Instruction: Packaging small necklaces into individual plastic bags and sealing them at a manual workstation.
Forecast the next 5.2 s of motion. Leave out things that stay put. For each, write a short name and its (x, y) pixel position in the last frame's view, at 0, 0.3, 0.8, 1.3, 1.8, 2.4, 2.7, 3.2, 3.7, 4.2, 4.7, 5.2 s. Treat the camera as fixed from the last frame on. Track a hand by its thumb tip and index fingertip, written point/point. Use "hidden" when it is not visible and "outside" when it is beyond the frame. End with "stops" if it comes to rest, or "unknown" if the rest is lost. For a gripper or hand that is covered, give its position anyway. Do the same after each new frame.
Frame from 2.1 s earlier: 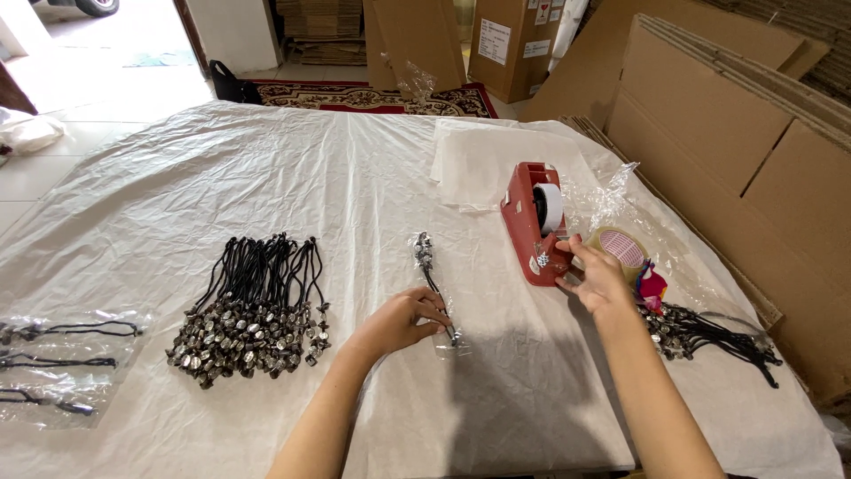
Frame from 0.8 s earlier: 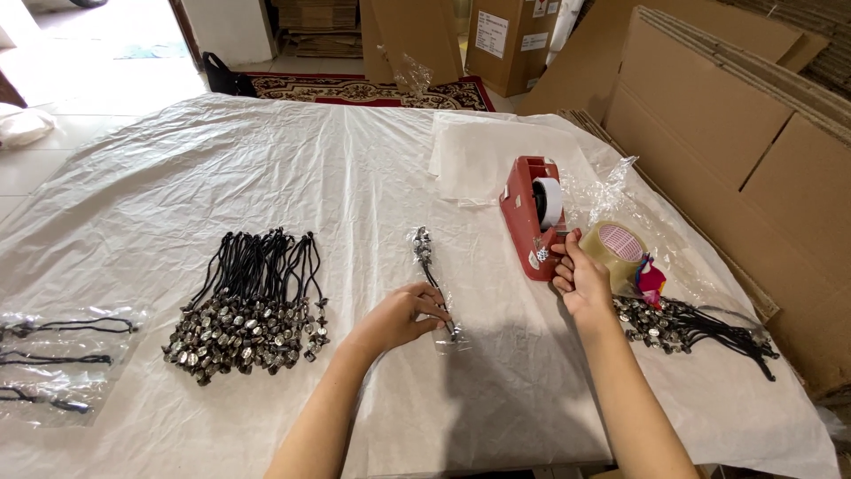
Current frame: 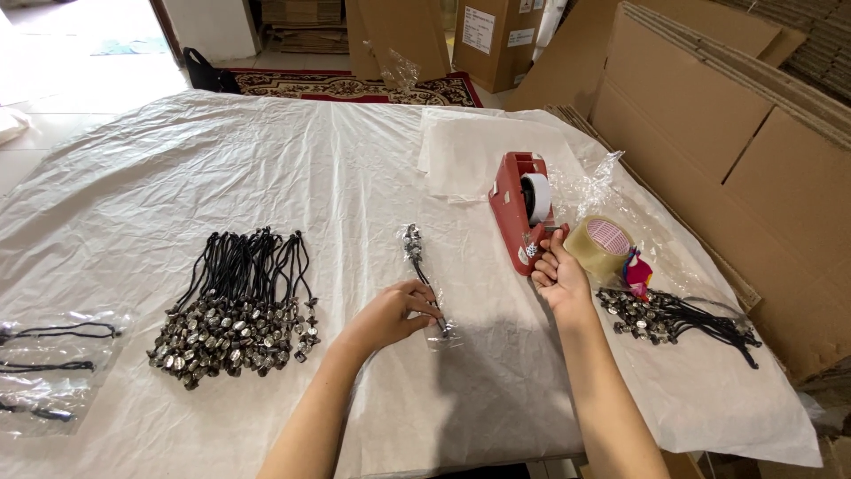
small piece of clear tape: (552, 228) (551, 228) (553, 228) (533, 249) hidden hidden hidden hidden hidden hidden hidden hidden
left hand: (432, 324)/(440, 320) (433, 325)/(440, 319) (432, 325)/(440, 319) (431, 325)/(439, 320) (433, 305)/(434, 278) (436, 303)/(433, 298) (434, 306)/(433, 299) (429, 312)/(432, 294) (428, 339)/(422, 308) (421, 336)/(418, 313) (417, 327)/(418, 309) (416, 323)/(417, 321)
right hand: (559, 228)/(543, 243) (560, 229)/(544, 243) (557, 230)/(544, 243) (553, 238)/(522, 249) (497, 260)/(443, 283) (456, 291)/(449, 264) (438, 305)/(439, 291) (444, 314)/(446, 273) (437, 332)/(441, 272) (431, 338)/(441, 271) (434, 324)/(444, 270) (435, 326)/(440, 273)

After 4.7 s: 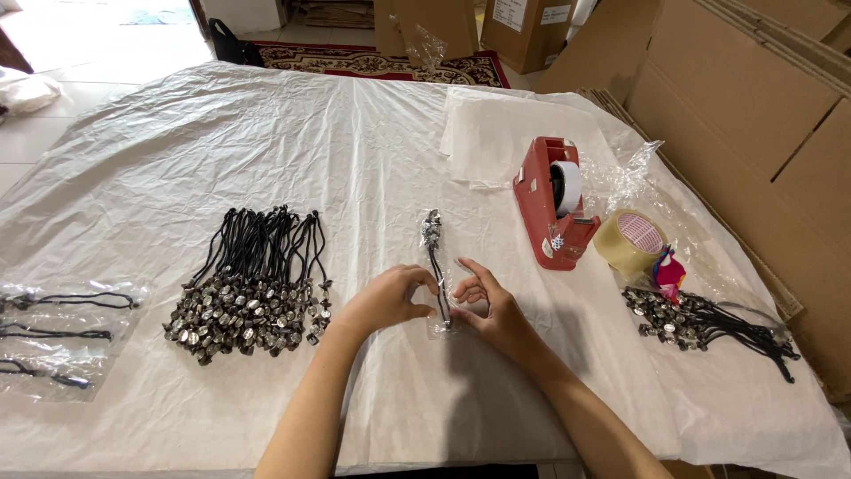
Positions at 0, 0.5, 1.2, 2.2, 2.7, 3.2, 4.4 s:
left hand: (432, 315)/(433, 297) (430, 311)/(432, 309) (439, 320)/(445, 311) (474, 376)/(452, 330) stops
right hand: (450, 313)/(463, 258) (450, 315)/(458, 261) (452, 314)/(457, 262) (454, 289)/(448, 284) (440, 294)/(442, 302) (441, 300)/(445, 305) (431, 312)/(445, 306)

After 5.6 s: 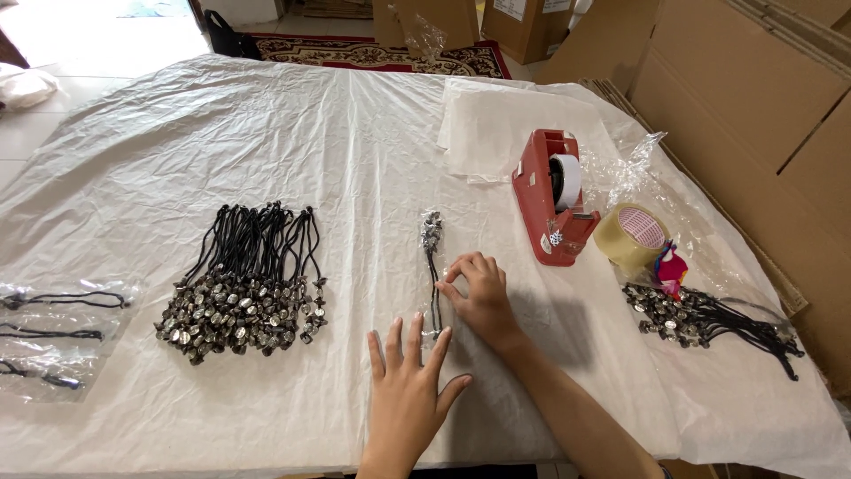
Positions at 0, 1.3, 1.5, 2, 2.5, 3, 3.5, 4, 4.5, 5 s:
right hand: (437, 286)/(448, 282) (441, 306)/(444, 288) (443, 293)/(444, 285) (435, 317)/(443, 288) (436, 303)/(446, 286) (429, 317)/(442, 289) (434, 292)/(443, 287) (439, 303)/(442, 290) (436, 300)/(443, 292) (436, 297)/(445, 290)

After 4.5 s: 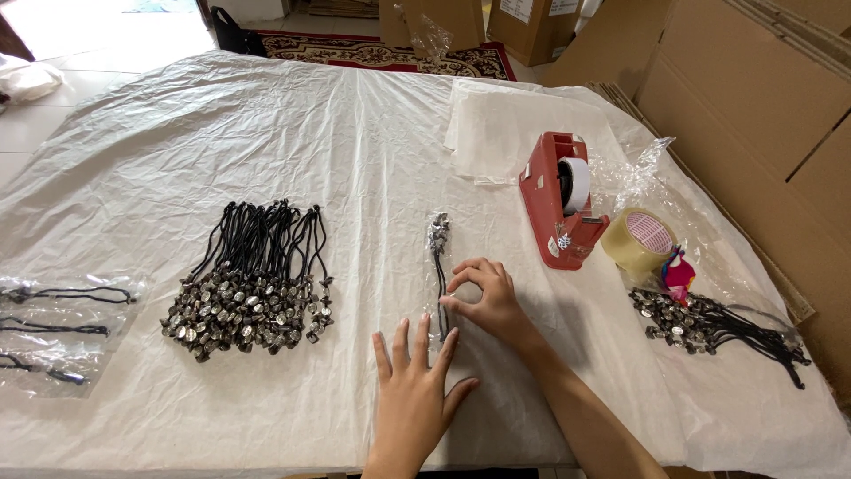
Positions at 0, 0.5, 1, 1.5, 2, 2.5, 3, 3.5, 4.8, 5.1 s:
black cord necklace in clear plastic bag: (439, 275) (439, 275) (440, 275) (438, 275) (439, 275) (441, 278) (444, 287) (391, 291) (366, 342) (268, 302)
left hand: (477, 378)/(454, 329) (476, 378)/(455, 329) (476, 379)/(455, 330) (477, 378)/(454, 329) (476, 379)/(455, 329) (475, 380)/(460, 335) (425, 359)/(429, 336) (359, 348)/(361, 338) (365, 332)/(336, 290) (276, 305)/(233, 266)
right hand: (442, 301)/(450, 293) (443, 298)/(451, 292) (443, 306)/(452, 295) (443, 316)/(450, 295) (432, 307)/(452, 295) (464, 271)/(457, 269) (478, 277)/(469, 255) (431, 310)/(427, 305) (443, 389)/(413, 374) (438, 388)/(405, 376)

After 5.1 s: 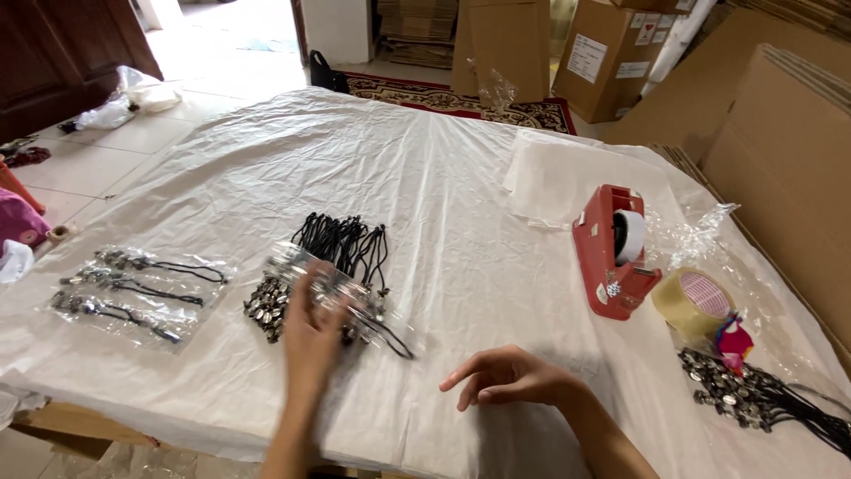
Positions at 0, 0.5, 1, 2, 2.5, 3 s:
black cord necklace in clear plastic bag: (342, 297) (193, 224) (183, 242) stops
left hand: (346, 301)/(317, 262) (200, 216)/(164, 197) (195, 234)/(154, 230) (100, 249)/(93, 240) (113, 324)/(120, 286) (164, 269)/(157, 251)
right hand: (480, 400)/(449, 385) (476, 379)/(452, 366) (470, 375)/(448, 367) stops

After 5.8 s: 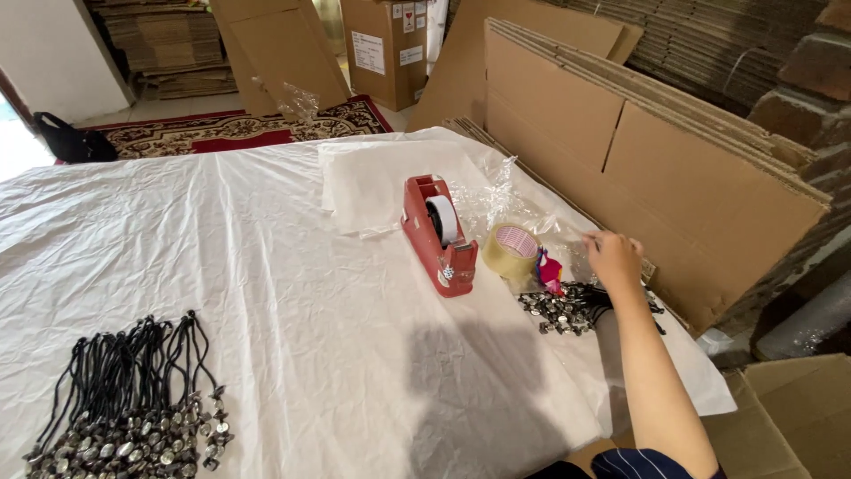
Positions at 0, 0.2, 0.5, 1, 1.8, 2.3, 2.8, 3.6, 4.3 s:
empty clear plastic bag: (585, 239) (583, 213) (420, 280) (344, 328) (283, 332) (285, 331) (266, 335) (286, 318) (276, 316)
right hand: (582, 238)/(583, 238) (596, 216)/(594, 211) (468, 271)/(455, 271) (364, 346)/(351, 361) (367, 375)/(350, 327) (369, 355)/(371, 335) (363, 362)/(361, 346) (373, 351)/(364, 336) (368, 356)/(363, 335)

